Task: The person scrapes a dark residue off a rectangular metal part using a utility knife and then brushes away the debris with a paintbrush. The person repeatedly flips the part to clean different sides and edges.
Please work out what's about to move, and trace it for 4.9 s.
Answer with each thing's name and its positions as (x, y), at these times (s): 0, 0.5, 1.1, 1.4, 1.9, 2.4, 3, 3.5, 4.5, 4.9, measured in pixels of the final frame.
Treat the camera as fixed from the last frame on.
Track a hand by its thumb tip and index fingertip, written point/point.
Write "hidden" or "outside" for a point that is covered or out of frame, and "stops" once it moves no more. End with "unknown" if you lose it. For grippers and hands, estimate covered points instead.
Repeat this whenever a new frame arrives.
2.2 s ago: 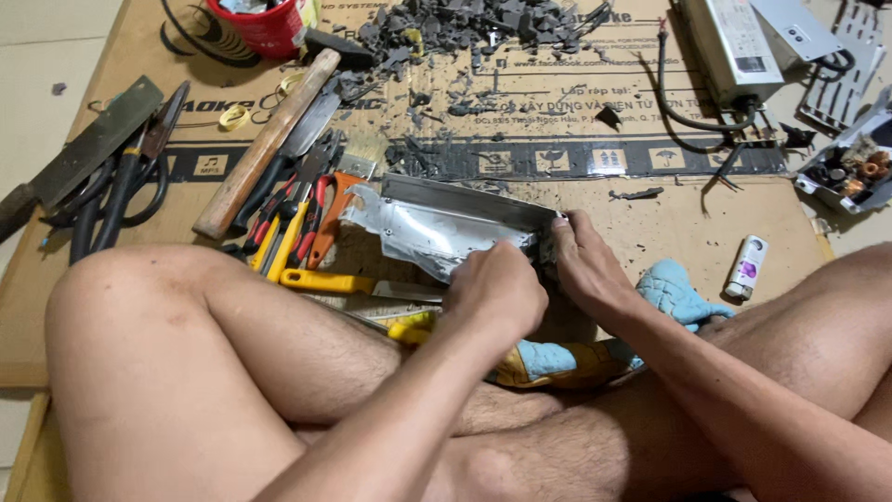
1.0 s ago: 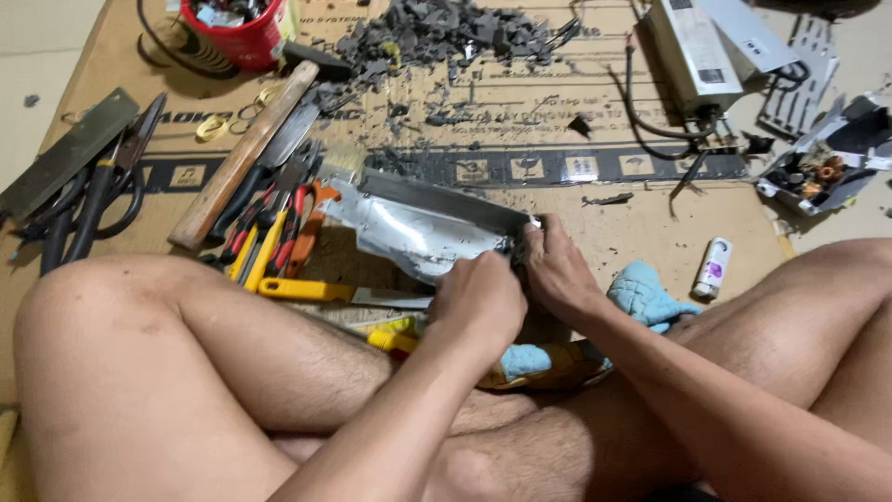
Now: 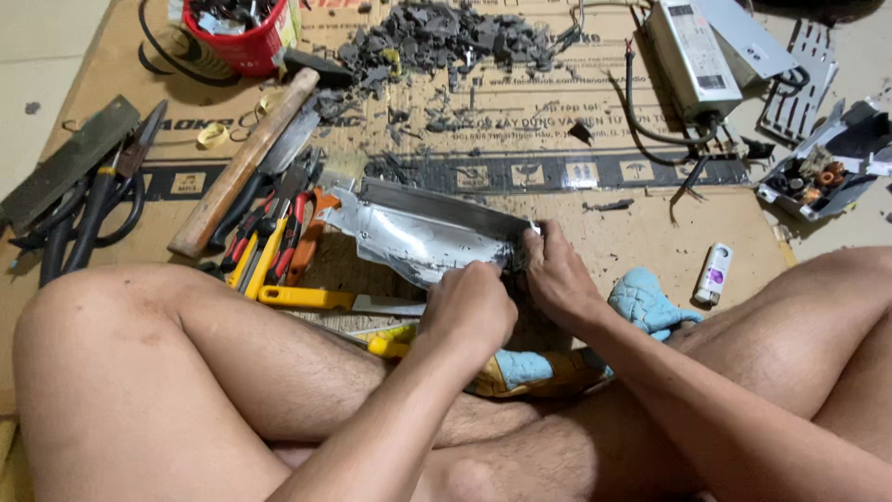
left hand: (499, 305)/(499, 290) (506, 299)/(507, 281) (501, 281)/(498, 261) (496, 271)/(496, 258) (484, 276)/(484, 276) (489, 285)/(495, 287) (496, 279)/(500, 281) (492, 272)/(500, 270) (481, 310)/(488, 299) (483, 324)/(485, 298)

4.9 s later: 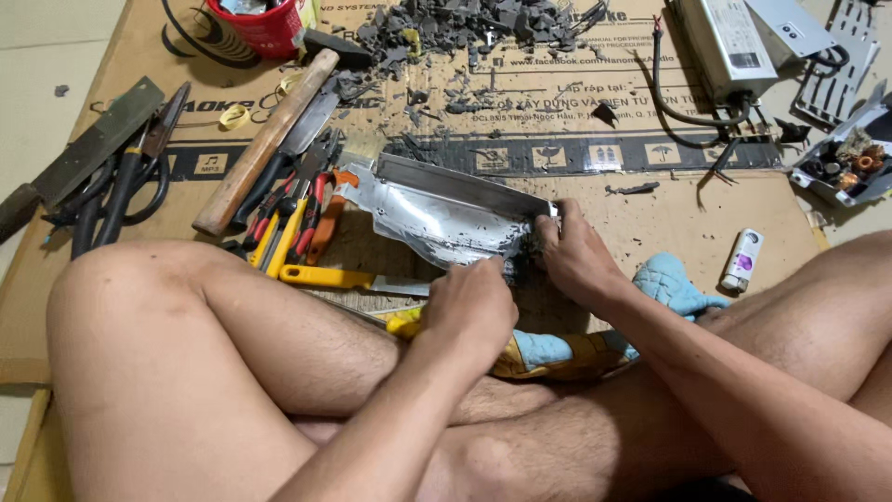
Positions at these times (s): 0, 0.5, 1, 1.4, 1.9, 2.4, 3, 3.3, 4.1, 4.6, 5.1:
left hand: (502, 307)/(503, 282) (498, 307)/(499, 277) (509, 308)/(500, 273) (509, 310)/(499, 268) (506, 301)/(502, 267) (503, 308)/(509, 279) (503, 284)/(514, 271) (498, 290)/(507, 279) (509, 289)/(511, 269) (505, 284)/(514, 270) (501, 287)/(509, 277)

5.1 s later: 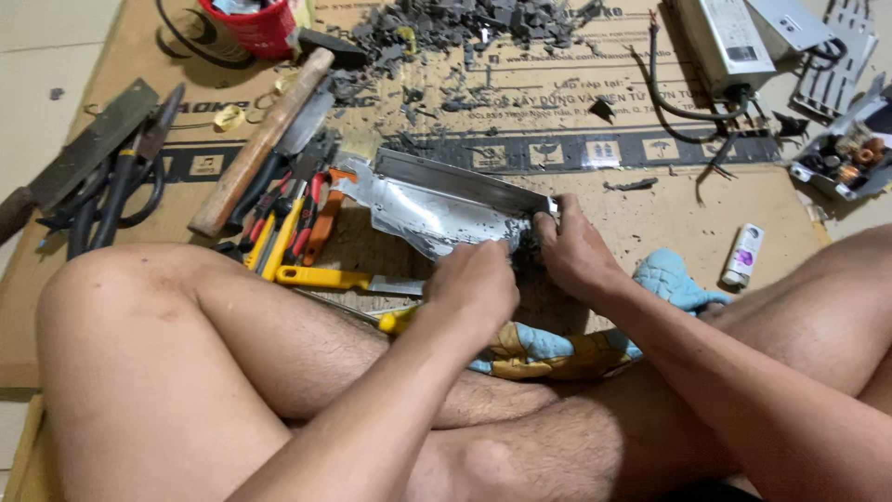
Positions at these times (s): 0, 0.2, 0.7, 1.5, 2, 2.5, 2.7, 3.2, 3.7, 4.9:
left hand: (500, 284)/(508, 274) (503, 281)/(512, 267) (512, 272)/(514, 248) (495, 296)/(497, 266) (478, 312)/(490, 268) (491, 278)/(496, 249) (487, 299)/(490, 268) (480, 307)/(492, 265) (483, 313)/(493, 263) (497, 297)/(497, 257)

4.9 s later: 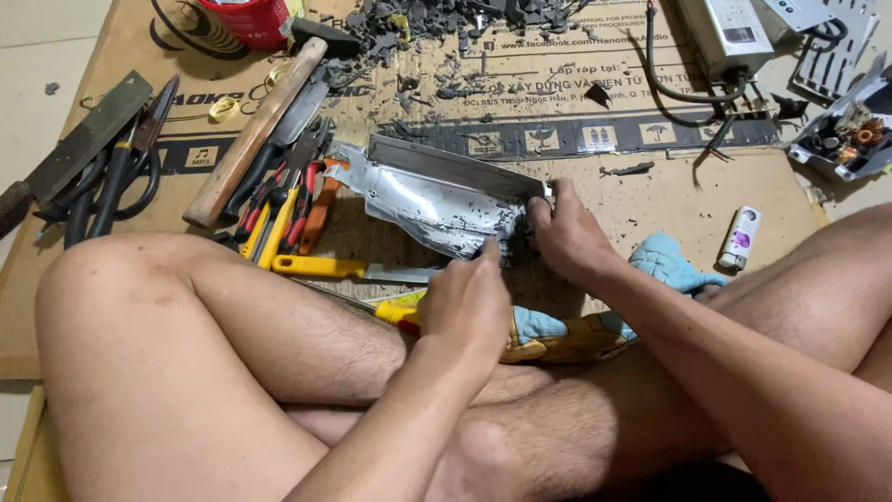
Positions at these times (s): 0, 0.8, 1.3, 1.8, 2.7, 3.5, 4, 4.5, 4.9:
left hand: (491, 285)/(491, 246) (482, 276)/(484, 250) (483, 300)/(492, 253) (481, 301)/(490, 251) (467, 296)/(477, 243) (474, 291)/(492, 245) (488, 268)/(504, 226) (483, 277)/(498, 234) (473, 266)/(489, 225)

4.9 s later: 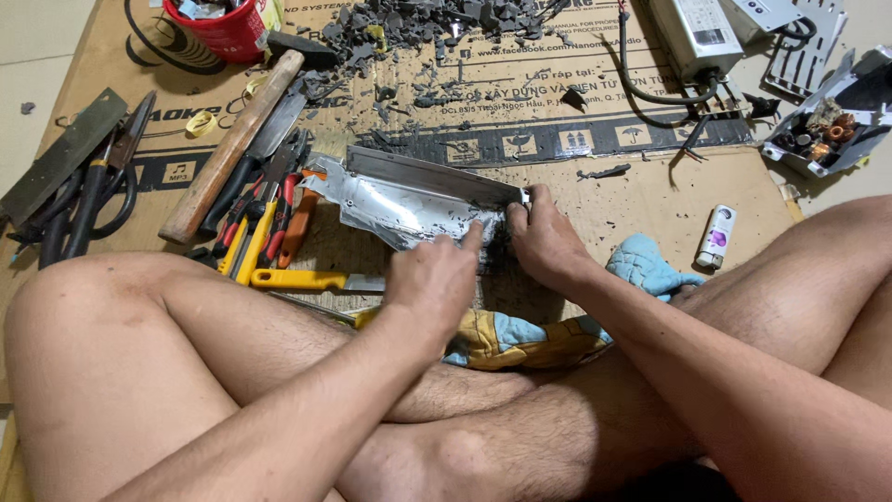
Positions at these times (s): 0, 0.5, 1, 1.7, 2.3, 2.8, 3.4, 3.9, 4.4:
rectangular metal casing: (420, 199) (419, 200) (419, 191) (423, 193) (418, 187) (420, 186) (425, 195) (485, 169) (525, 157)
amber-handled screwdriver: hidden hidden hidden hidden hidden hidden hidden (400, 254) (365, 251)
left hand: (454, 268)/(471, 227) (451, 269)/(473, 230) (468, 248)/(484, 223) (465, 262)/(464, 226) (482, 260)/(484, 226) (453, 227)/(455, 222) (435, 289)/(438, 267) (407, 262)/(415, 274) (332, 224)/(308, 217)
right hand: (511, 208)/(520, 195) (510, 206)/(518, 195) (505, 209)/(514, 197) (510, 208)/(520, 201) (510, 203)/(517, 197) (506, 199)/(519, 196) (493, 220)/(510, 214) (535, 203)/(569, 198) (594, 167)/(614, 166)

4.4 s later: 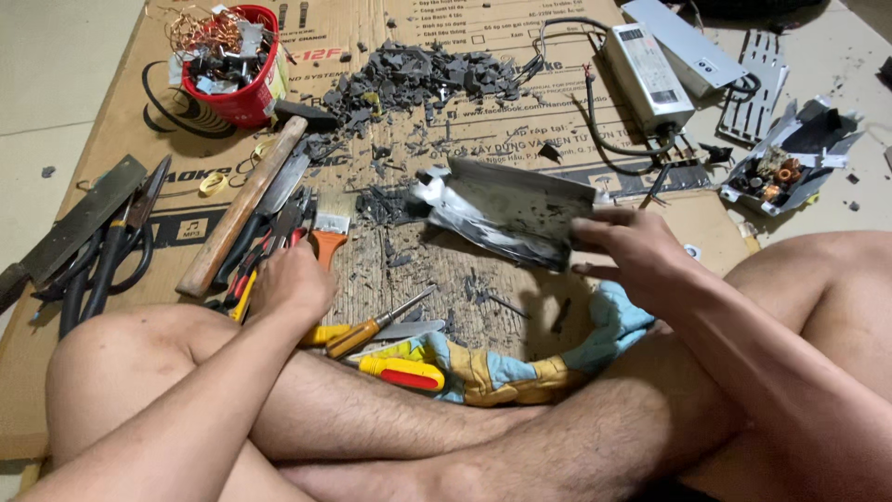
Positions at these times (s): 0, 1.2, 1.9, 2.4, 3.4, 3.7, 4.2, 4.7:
rectangular metal casing: (507, 212) (496, 196) (517, 198) (515, 208) (541, 224) (552, 228) (538, 226) (544, 227)
orange-handled paintbrush: (330, 234) (528, 214) (512, 219) (506, 222) (518, 227) (515, 197) (435, 197) (481, 199)
left hand: (334, 274)/(312, 268) (517, 250)/(512, 247) (504, 232)/(512, 235) (494, 245)/(506, 237) (511, 215)/(509, 220) (521, 186)/(521, 198) (447, 218)/(454, 226) (488, 192)/(494, 202)
right hand: (566, 221)/(586, 217) (560, 218)/(567, 223) (570, 223)/(564, 234) (559, 199)/(556, 219) (597, 237)/(598, 229) (601, 238)/(600, 232) (602, 239)/(600, 219) (606, 242)/(599, 234)

